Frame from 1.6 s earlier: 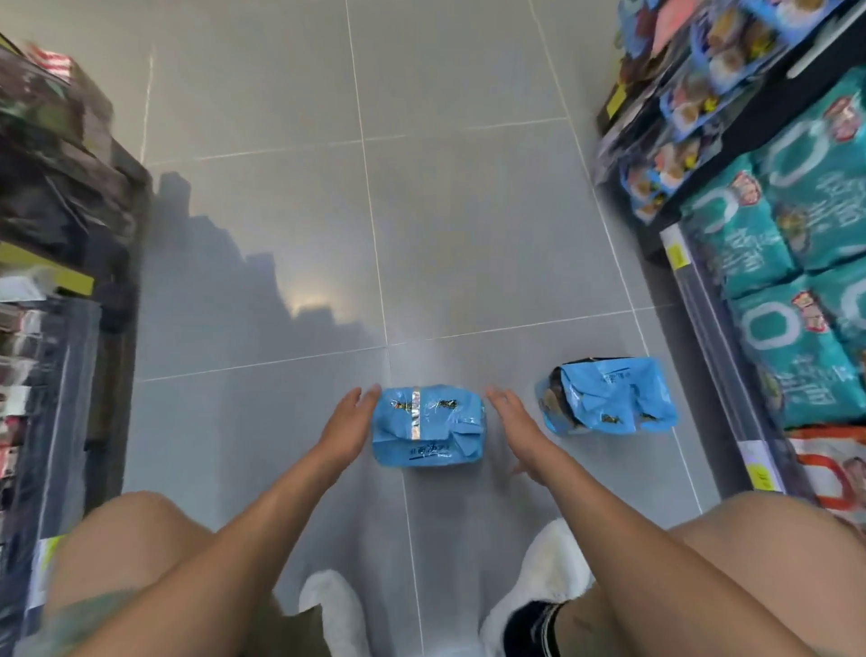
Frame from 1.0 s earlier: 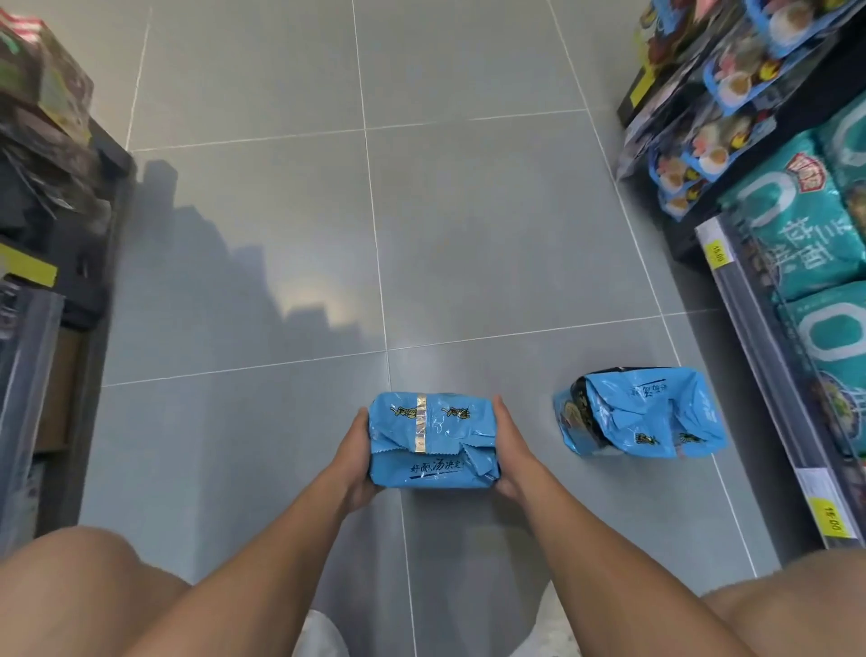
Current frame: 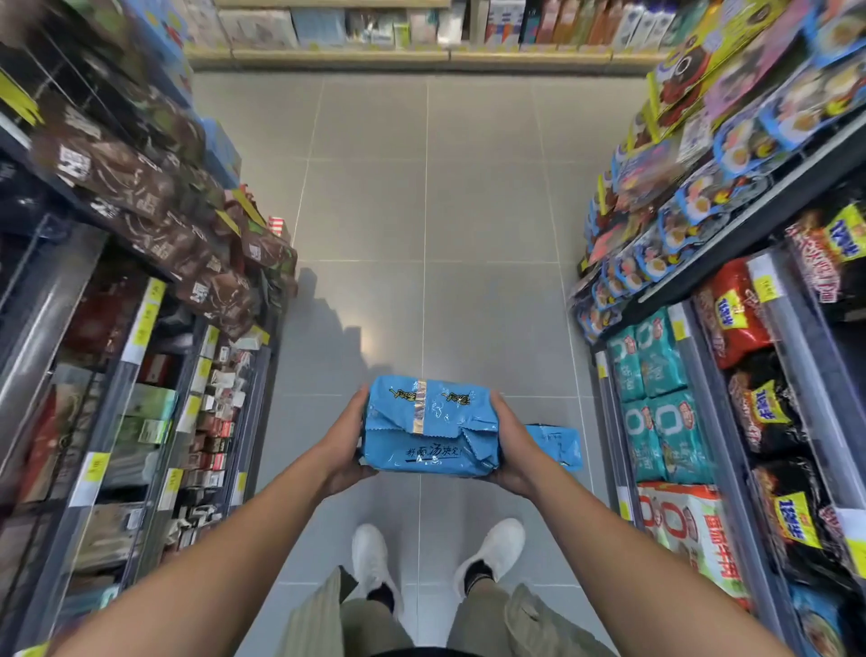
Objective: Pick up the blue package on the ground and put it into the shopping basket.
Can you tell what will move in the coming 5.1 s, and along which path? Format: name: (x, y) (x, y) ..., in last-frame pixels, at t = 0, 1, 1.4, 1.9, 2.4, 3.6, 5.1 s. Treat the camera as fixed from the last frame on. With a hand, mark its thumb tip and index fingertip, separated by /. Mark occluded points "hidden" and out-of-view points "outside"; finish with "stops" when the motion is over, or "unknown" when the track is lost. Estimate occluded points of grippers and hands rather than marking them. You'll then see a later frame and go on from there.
blue noodle package: (430, 427) (765, 524) outside outside outside hidden hidden
left hand: (378, 388)/(410, 412) (789, 452)/(749, 478) outside outside outside unknown
right hand: (490, 392)/(452, 415) outside/(781, 539) outside outside outside unknown

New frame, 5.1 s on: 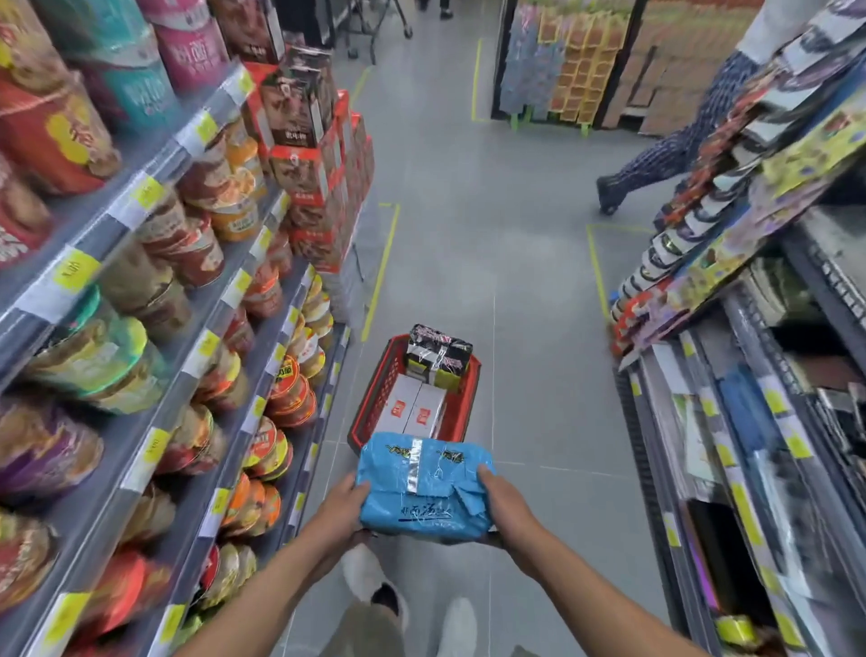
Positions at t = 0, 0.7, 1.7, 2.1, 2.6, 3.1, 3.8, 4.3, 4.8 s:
blue noodle package: (425, 486) (413, 379) (421, 371) (421, 378) (421, 378) (421, 378) hidden hidden hidden
left hand: (375, 488)/(389, 478) (377, 373)/(385, 371) (392, 359)/(384, 353) (378, 315)/(368, 303) (329, 273)/(308, 244) (297, 362)/(247, 343) outside unknown
right hand: (482, 469)/(461, 483) (447, 373)/(436, 385) (448, 363)/(449, 375) (430, 309)/(441, 308) (371, 252)/(379, 217) (320, 327)/(287, 283) outside unknown

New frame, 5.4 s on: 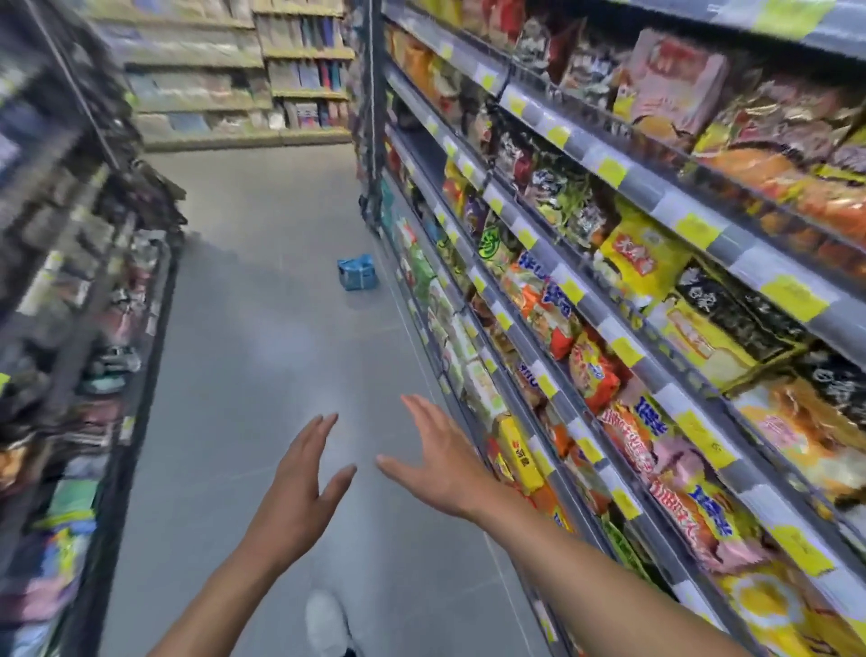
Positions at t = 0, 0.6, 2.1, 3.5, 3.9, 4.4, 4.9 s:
blue noodle package: (357, 272) (357, 272) (357, 272) (353, 268) (345, 235) (334, 159) (345, 126)
left hand: (351, 465)/(334, 413) (241, 298)/(229, 264) (292, 142)/(290, 134) (333, 255)/(346, 262) (328, 217)/(340, 222) (317, 137)/(325, 148) (339, 98)/(344, 112)
right hand: (378, 454)/(406, 390) (275, 282)/(306, 258) (328, 143)/(345, 142) (367, 252)/(359, 263) (362, 222)/(353, 234) (355, 146)/(342, 159) (359, 109)/(355, 128)

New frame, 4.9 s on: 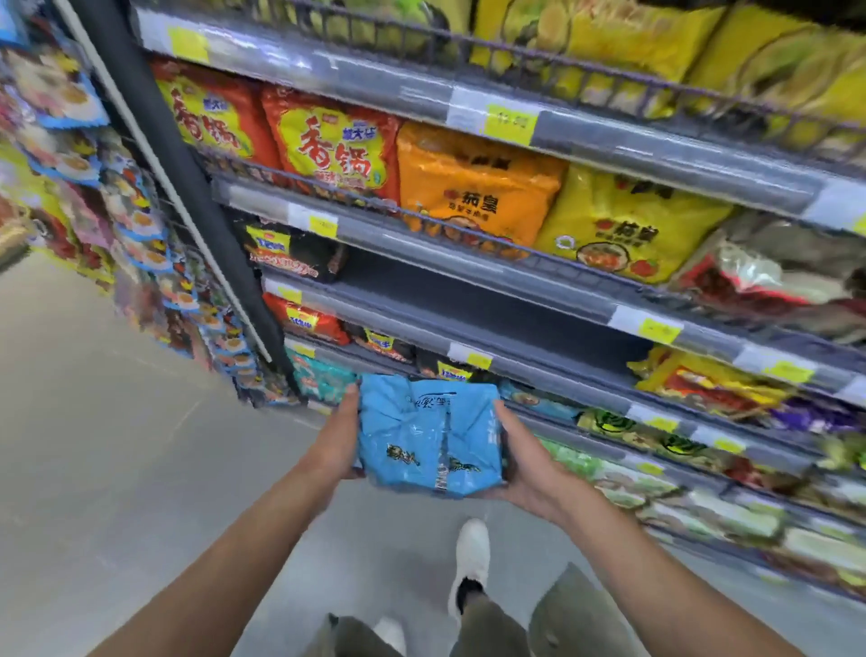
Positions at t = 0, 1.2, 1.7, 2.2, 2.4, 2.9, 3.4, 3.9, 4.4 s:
blue noodle package: (430, 435) outside outside outside outside outside outside outside outside
left hand: (351, 384)/(387, 401) outside outside outside outside outside outside outside outside
right hand: (490, 397)/(459, 418) outside outside unknown

